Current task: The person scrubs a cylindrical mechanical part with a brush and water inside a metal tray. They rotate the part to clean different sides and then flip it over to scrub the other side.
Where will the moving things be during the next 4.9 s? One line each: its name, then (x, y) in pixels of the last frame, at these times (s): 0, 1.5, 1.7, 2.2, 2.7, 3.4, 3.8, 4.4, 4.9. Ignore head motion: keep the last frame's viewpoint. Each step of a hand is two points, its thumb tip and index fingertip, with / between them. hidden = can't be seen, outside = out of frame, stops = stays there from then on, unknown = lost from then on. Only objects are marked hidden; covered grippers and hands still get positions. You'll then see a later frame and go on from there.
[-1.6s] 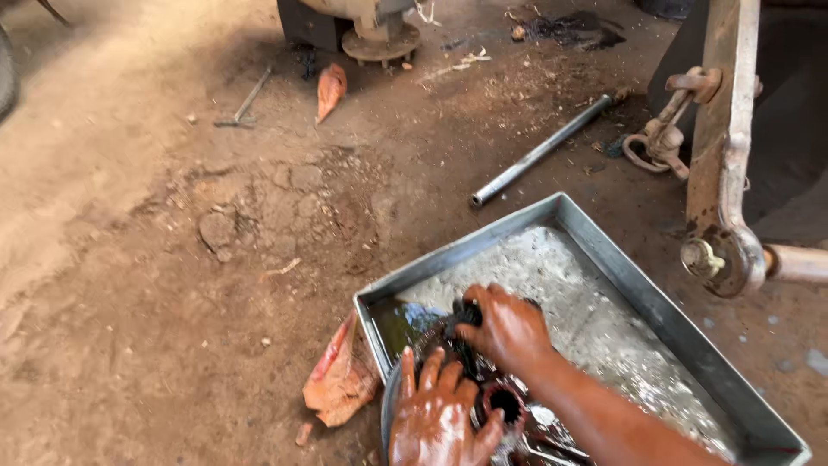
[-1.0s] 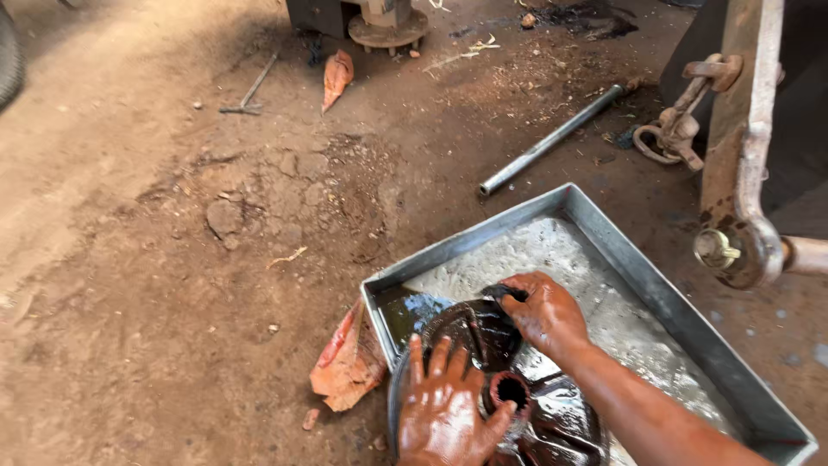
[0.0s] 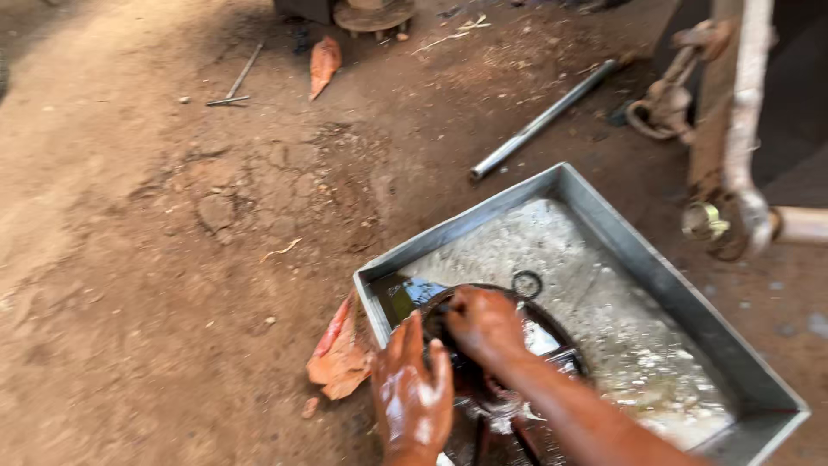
small dark scrubbing brush: (440, 317) (452, 304) (462, 309) (433, 342) (445, 352) (446, 344) (439, 339) stops
left hand: (435, 346)/(408, 316) (437, 343)/(409, 314) (432, 338)/(409, 314) (397, 325)/(407, 313) (400, 327)/(408, 310) (411, 310)/(412, 304) (409, 312)/(415, 307) (407, 303)/(418, 306) (403, 296)/(419, 302)
right hand: (448, 322)/(454, 318) (458, 307)/(462, 298) (450, 308)/(457, 302) (427, 351)/(437, 330) (446, 360)/(449, 344) (432, 347)/(443, 331) (434, 359)/(441, 345) (451, 359)/(460, 356) (431, 352)/(437, 341)

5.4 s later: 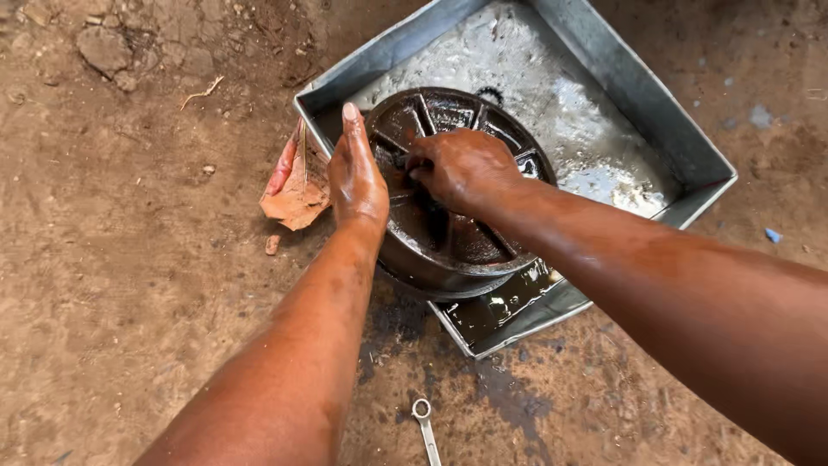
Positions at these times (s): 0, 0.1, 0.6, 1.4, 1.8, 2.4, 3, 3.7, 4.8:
small dark scrubbing brush: (414, 170) (381, 165) (394, 183) (407, 218) (414, 210) (394, 226) (468, 236) stops
left hand: (343, 109)/(362, 123) (341, 106)/(360, 119) (340, 108)/(354, 119) (353, 119)/(356, 120) (345, 121)/(355, 121) (345, 123)/(355, 127) (350, 129)/(349, 123) (358, 125)/(352, 121) (404, 143)/(363, 114)
right hand: (395, 178)/(391, 166) (394, 179)/(395, 158) (388, 191)/(372, 162) (418, 237)/(402, 214) (414, 221)/(408, 206) (410, 233)/(403, 219) (468, 247)/(472, 240) (471, 229)/(468, 205) (469, 226)/(466, 206)

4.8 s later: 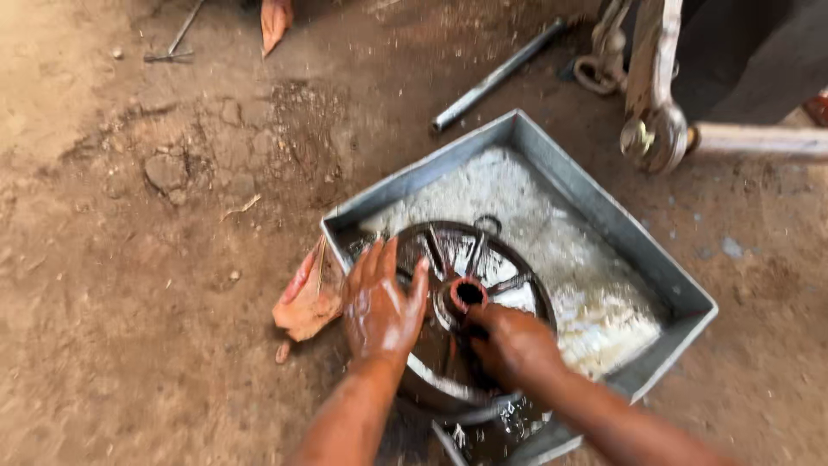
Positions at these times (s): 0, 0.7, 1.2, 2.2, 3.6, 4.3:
small dark scrubbing brush: (475, 333) (496, 327) (514, 310) (464, 364) (511, 402) (512, 406)
left hand: (420, 256)/(387, 231) (449, 296)/(423, 268) (452, 287)/(422, 263) (450, 283)/(422, 263) stops
right hand: (476, 330)/(473, 311) (506, 339)/(494, 323) (496, 326)/(484, 300) (466, 373)/(455, 358) (510, 407)/(527, 393) (508, 403)/(512, 391)

